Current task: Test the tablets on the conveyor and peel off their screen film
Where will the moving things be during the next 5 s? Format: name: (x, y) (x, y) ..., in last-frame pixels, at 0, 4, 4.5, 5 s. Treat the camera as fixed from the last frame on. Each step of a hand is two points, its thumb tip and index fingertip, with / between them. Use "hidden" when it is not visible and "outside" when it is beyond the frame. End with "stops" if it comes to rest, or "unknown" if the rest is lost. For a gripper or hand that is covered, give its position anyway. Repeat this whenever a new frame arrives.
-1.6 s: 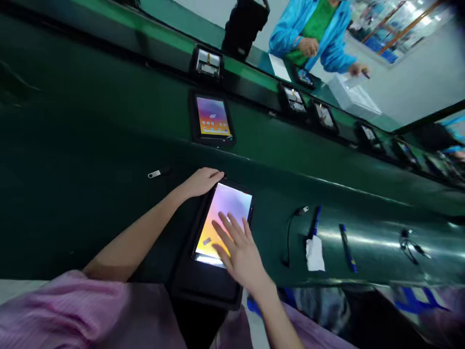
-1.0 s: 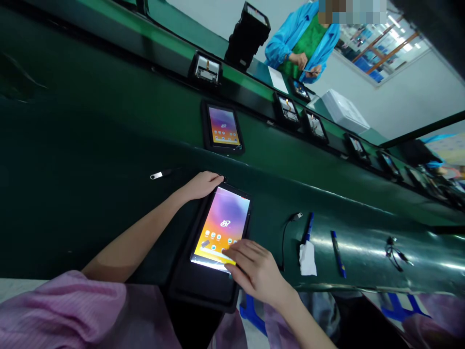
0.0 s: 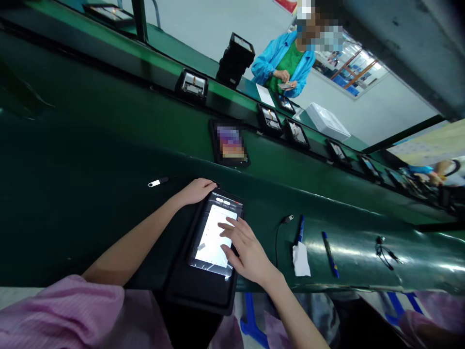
black tablet: (216, 234) (356, 87) stops
black tablet: (230, 142) (346, 132) (300, 256) (300, 256)
black tablet tray: (206, 255) (206, 255) (206, 255) (260, 135)
black tablet tray: (230, 146) (331, 142) (265, 255) (265, 255)
short black USB adapter cable: (173, 178) hidden hidden (288, 235)
left hand: (217, 184)/(216, 193) (274, 136)/(274, 142) (199, 174)/(201, 170) (230, 156)/(232, 152)

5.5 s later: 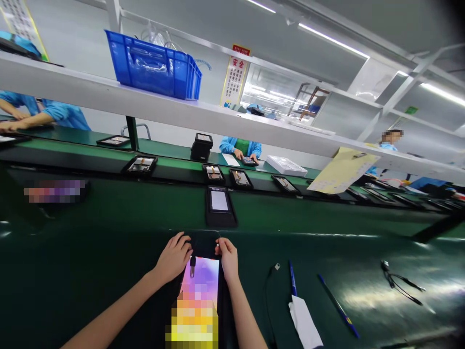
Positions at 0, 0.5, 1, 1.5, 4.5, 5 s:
black tablet: (219, 201) (219, 201) (219, 201) (219, 201) (219, 201) (256, 192)
black tablet: (196, 302) (196, 302) (196, 312) (181, 305) hidden hidden
short black USB adapter cable: (200, 246) (201, 250) (185, 255) (176, 260) hidden hidden
left hand: (192, 249)/(193, 249) (193, 251)/(196, 254) (185, 274)/(189, 265) (184, 297)/(193, 290) unknown
right hand: (219, 237)/(215, 242) (222, 246)/(218, 251) (190, 237)/(187, 242) (183, 255)/(180, 264) (265, 205)/(261, 199) (270, 191)/(270, 188)

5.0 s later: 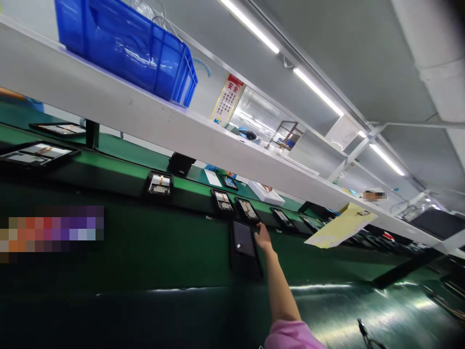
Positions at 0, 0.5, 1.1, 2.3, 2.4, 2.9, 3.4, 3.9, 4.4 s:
black tablet: (244, 239) (279, 267) stops
right hand: (254, 228)/(255, 224) (283, 295)/(276, 287) outside outside outside outside outside outside unknown

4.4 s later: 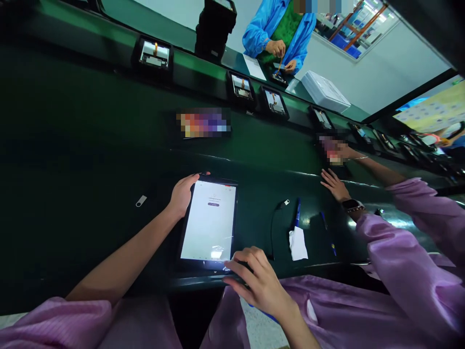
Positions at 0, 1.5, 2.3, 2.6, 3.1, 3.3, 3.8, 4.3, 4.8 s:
black tablet: (210, 223) (221, 296) (217, 299) (216, 300) (216, 299) (217, 301) (219, 302) stops
clear screen film: (210, 225) (244, 187) (244, 187) (243, 183) (244, 186) (244, 186) (243, 190) (242, 191) (242, 186)
left hand: (201, 175)/(207, 174) (213, 214)/(221, 218) (212, 220)/(221, 220) (213, 220)/(218, 231) (212, 220)/(219, 218) (213, 220)/(221, 220) (213, 225)/(219, 230) (213, 221)/(223, 222) (206, 219)/(220, 215)
right hand: (229, 277)/(226, 262) (281, 155)/(278, 157) (293, 136)/(288, 141) (291, 139)/(288, 144) (298, 141)/(291, 146) (295, 143)/(289, 147) (285, 147)/(283, 150) (281, 150)/(280, 153) (281, 150)/(280, 153)

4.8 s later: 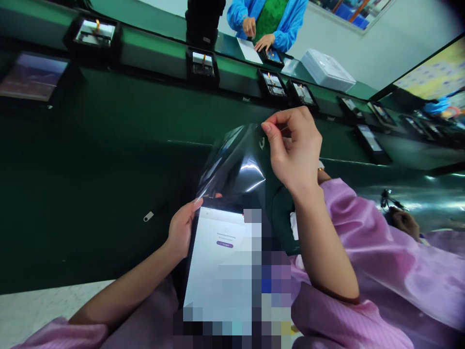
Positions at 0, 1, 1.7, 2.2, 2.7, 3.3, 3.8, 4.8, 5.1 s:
black tablet: (220, 269) (214, 258) (214, 243) (222, 239) (226, 237) (227, 236) (203, 212) (193, 210) (190, 216)
clear screen film: (234, 166) (227, 164) (224, 166) (229, 164) (230, 164) (229, 162) (203, 212) (193, 210) (190, 216)
short black USB adapter cable: hidden hidden hidden hidden hidden hidden hidden (174, 157) (193, 173)
left hand: (203, 199)/(217, 197) (197, 204)/(210, 198) (200, 202)/(207, 194) (205, 194)/(210, 192) (206, 191)/(208, 191) (202, 192)/(207, 195) (189, 161)/(199, 160) (176, 161)/(182, 156) (181, 167)/(189, 162)
right hand: (268, 126)/(268, 129) (265, 128)/(264, 132) (263, 129)/(261, 134) (268, 131)/(263, 136) (269, 133)/(265, 136) (267, 135)/(266, 138) (313, 196)/(290, 203) (176, 144)/(178, 152) (243, 71)/(238, 84)

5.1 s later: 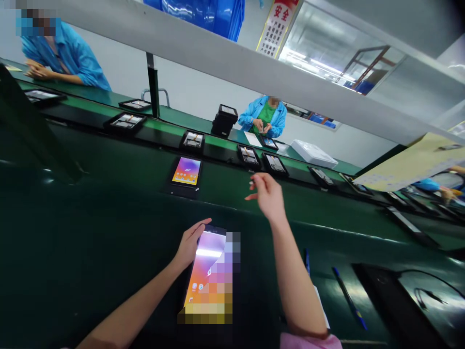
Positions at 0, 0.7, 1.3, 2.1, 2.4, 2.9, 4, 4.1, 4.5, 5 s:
black tablet: (208, 273) (210, 274) (210, 272) (210, 274) (209, 274) (216, 276) (238, 279) (236, 280) (233, 280) (233, 283)
clear screen film: (208, 273) (210, 274) (210, 272) (210, 274) (209, 274) (216, 276) (238, 279) (236, 280) (233, 280) (233, 283)
short black USB adapter cable: (223, 237) (271, 288) stops
left hand: (207, 226)/(211, 221) (207, 224)/(212, 221) (202, 223)/(210, 222) (205, 223)/(210, 220) (205, 223)/(210, 220) (200, 223)/(204, 219) (223, 253)/(226, 236) (219, 252)/(220, 236) (218, 252)/(218, 241) (219, 254)/(219, 243)
right hand: (255, 175)/(251, 178) (238, 307)/(229, 302) (224, 265)/(221, 265) (237, 258)/(236, 258) (212, 321)/(213, 320) (240, 265)/(226, 265) (262, 274)/(254, 258) (260, 274)/(252, 260) (246, 275)/(246, 264) (248, 281)/(252, 267)

